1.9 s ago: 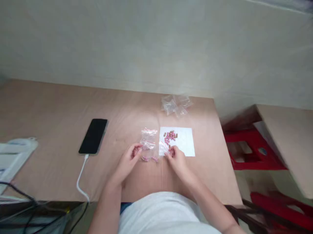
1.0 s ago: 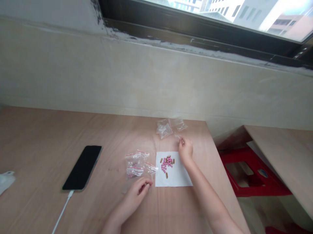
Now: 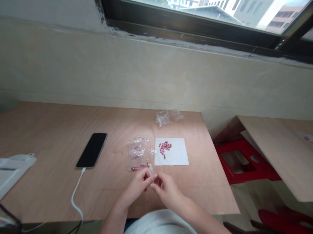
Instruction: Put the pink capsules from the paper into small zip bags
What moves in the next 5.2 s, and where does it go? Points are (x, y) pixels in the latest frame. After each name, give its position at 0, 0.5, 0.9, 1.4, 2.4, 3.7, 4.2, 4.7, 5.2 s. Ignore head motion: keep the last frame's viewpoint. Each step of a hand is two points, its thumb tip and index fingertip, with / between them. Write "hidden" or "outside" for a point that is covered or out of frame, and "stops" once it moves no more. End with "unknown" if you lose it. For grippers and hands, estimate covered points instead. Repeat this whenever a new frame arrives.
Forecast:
small clear zip bag: (152, 175) (154, 179) (158, 173) (154, 166) (152, 161) stops
left hand: (157, 174)/(151, 181) (158, 177)/(151, 183) (153, 175)/(150, 176) (157, 171)/(154, 157) (154, 167)/(153, 157) stops
right hand: (152, 187)/(152, 184) (157, 183)/(157, 188) (166, 173)/(168, 176) (165, 160)/(164, 162) (172, 146)/(173, 143) (169, 150)/(169, 149) (162, 155)/(162, 152) (164, 153)/(163, 154) (166, 153)/(164, 151)

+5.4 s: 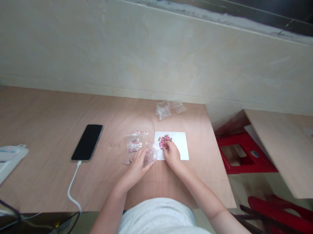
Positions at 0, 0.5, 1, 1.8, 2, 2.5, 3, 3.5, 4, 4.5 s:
small clear zip bag: (151, 155) (151, 155) (151, 154) (151, 154) (152, 157) (152, 162) (151, 164) (151, 163) (143, 168) (138, 156)
left hand: (153, 162)/(152, 151) (153, 161)/(152, 151) (153, 161)/(152, 151) (154, 159)/(149, 148) (152, 160)/(151, 152) (149, 156)/(151, 157) (154, 159)/(152, 166) (147, 159)/(147, 164) (138, 162)/(137, 169) (131, 151)/(133, 147)
right hand: (165, 148)/(163, 146) (163, 151)/(160, 147) (159, 153)/(157, 152) (157, 157)/(158, 155) (162, 153)/(161, 155) (162, 154)/(162, 156) (154, 159)/(156, 161) (157, 160)/(161, 161) (151, 163)/(154, 164) (163, 119)/(162, 111)

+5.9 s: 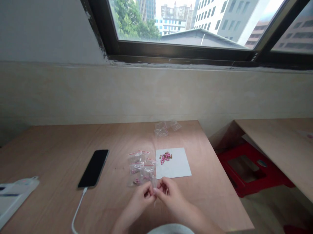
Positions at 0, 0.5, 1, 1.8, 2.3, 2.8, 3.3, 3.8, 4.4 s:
small clear zip bag: (155, 186) (156, 197) (155, 193) (155, 192) (155, 182) (152, 181) (155, 181) (153, 180) (151, 178)
left hand: (158, 191)/(151, 197) (159, 197)/(156, 202) (154, 189)/(149, 196) (155, 189)/(158, 186) (156, 187)/(156, 174) (152, 187)/(152, 174) (158, 186)/(157, 173) (154, 186)/(154, 173) (155, 182)/(155, 171)
right hand: (154, 192)/(158, 192) (157, 195)/(160, 200) (162, 193)/(164, 195) (158, 192)/(156, 193) (163, 170)/(162, 179) (174, 158)/(172, 156) (161, 171)/(161, 173) (170, 163)/(170, 160) (161, 170)/(159, 169)

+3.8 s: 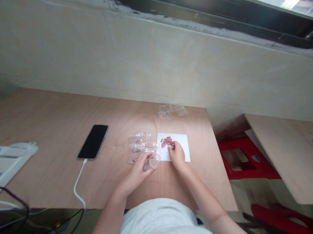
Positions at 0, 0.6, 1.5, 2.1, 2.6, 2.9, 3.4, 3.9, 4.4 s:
small clear zip bag: (153, 162) (151, 160) (151, 157) (151, 156) stops
left hand: (154, 168)/(154, 155) (155, 164)/(155, 154) (155, 161)/(153, 151) stops
right hand: (171, 147)/(171, 145) (162, 155)/(160, 153) (166, 146)/(165, 146) (166, 147)/(166, 146) (170, 144)/(167, 143) (162, 150)/(160, 148) (167, 144)/(165, 143) (166, 143)/(165, 143) (163, 149)/(160, 148)

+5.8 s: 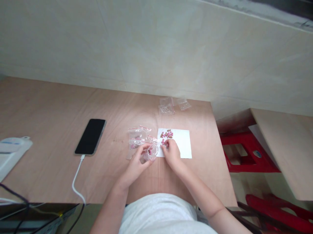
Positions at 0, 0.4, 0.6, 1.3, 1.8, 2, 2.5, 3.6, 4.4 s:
small clear zip bag: (151, 153) (152, 156) (153, 156) (155, 152) (159, 154) (159, 157) (159, 165) (154, 167) (156, 167)
left hand: (154, 158)/(152, 147) (154, 161)/(152, 147) (156, 161)/(153, 147) (156, 157)/(153, 149) (156, 155)/(157, 152) (154, 154)/(154, 158) (159, 159)/(160, 162) (154, 163)/(154, 167) (160, 161)/(156, 169)
right hand: (164, 146)/(164, 145) (165, 145)/(164, 144) (166, 145)/(164, 144) (165, 146)/(165, 144) (166, 149)/(166, 151) (166, 150)/(167, 155) (162, 156)/(161, 160) (158, 160)/(161, 161) (157, 163)/(158, 161)

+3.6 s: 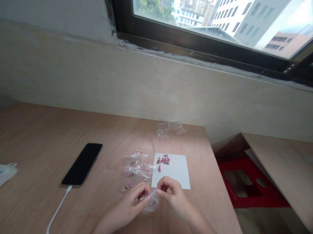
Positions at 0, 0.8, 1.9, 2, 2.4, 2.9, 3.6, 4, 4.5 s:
small clear zip bag: (152, 201) (153, 201) (156, 200) (157, 203) (156, 201) (149, 204) (140, 182) (140, 173) (143, 171)
small clear zip bag: (163, 133) (163, 133) (163, 133) (163, 133) (163, 133) (163, 133) (163, 133) (162, 134) (154, 185)
left hand: (152, 196)/(151, 201) (158, 194)/(153, 204) (158, 195)/(155, 204) (158, 195)/(156, 205) (153, 195)/(150, 204) (142, 195)/(141, 201) (142, 191)/(144, 191) (140, 183)/(142, 180) (152, 194)/(152, 199)
right hand: (156, 191)/(159, 193) (155, 195)/(156, 194) (159, 195)/(159, 195) (158, 195)/(159, 196) (161, 192)/(163, 193) (156, 195)/(159, 197) (160, 149)/(161, 147) (169, 135)/(168, 134) (156, 192)/(162, 192)

